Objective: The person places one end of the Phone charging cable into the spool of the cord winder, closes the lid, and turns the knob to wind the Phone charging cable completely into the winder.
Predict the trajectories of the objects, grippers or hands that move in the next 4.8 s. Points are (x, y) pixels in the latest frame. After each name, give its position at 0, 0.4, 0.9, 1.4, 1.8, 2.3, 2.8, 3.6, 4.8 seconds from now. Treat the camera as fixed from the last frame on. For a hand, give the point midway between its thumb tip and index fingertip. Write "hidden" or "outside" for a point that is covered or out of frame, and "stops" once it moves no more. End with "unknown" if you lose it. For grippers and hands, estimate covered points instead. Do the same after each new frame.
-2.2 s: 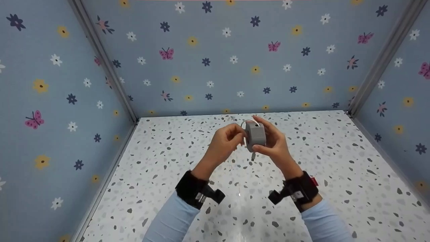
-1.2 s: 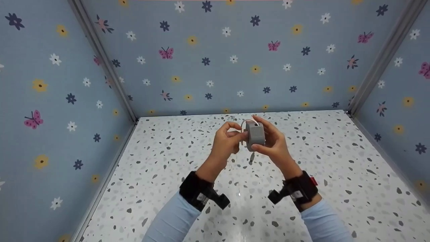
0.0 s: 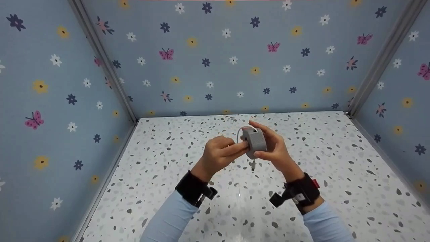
white phone charging cable: (244, 127) (247, 122) (249, 121) (249, 121) (248, 124) (250, 123) (248, 124) (260, 150) (253, 151)
left hand: (243, 143) (244, 137) (240, 133) (245, 138) (242, 137) (242, 136) (245, 142) (243, 139) (243, 144)

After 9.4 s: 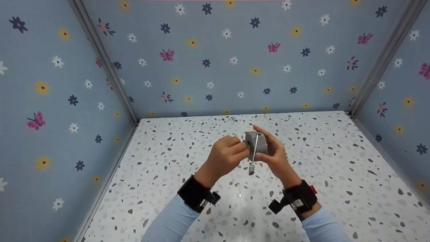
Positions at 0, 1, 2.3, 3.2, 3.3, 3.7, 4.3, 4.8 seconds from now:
white phone charging cable: (255, 152) (251, 151) (250, 151) (271, 148) stops

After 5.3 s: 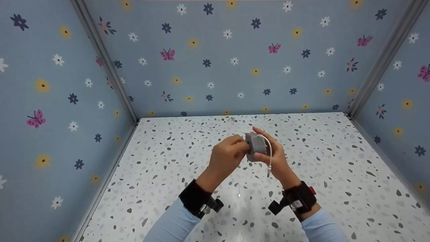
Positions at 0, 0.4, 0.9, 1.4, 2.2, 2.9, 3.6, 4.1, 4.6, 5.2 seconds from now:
white phone charging cable: (271, 149) (272, 147) (268, 150) (269, 151) (268, 150) (271, 151) (268, 151) (243, 144) (243, 146) (244, 136)

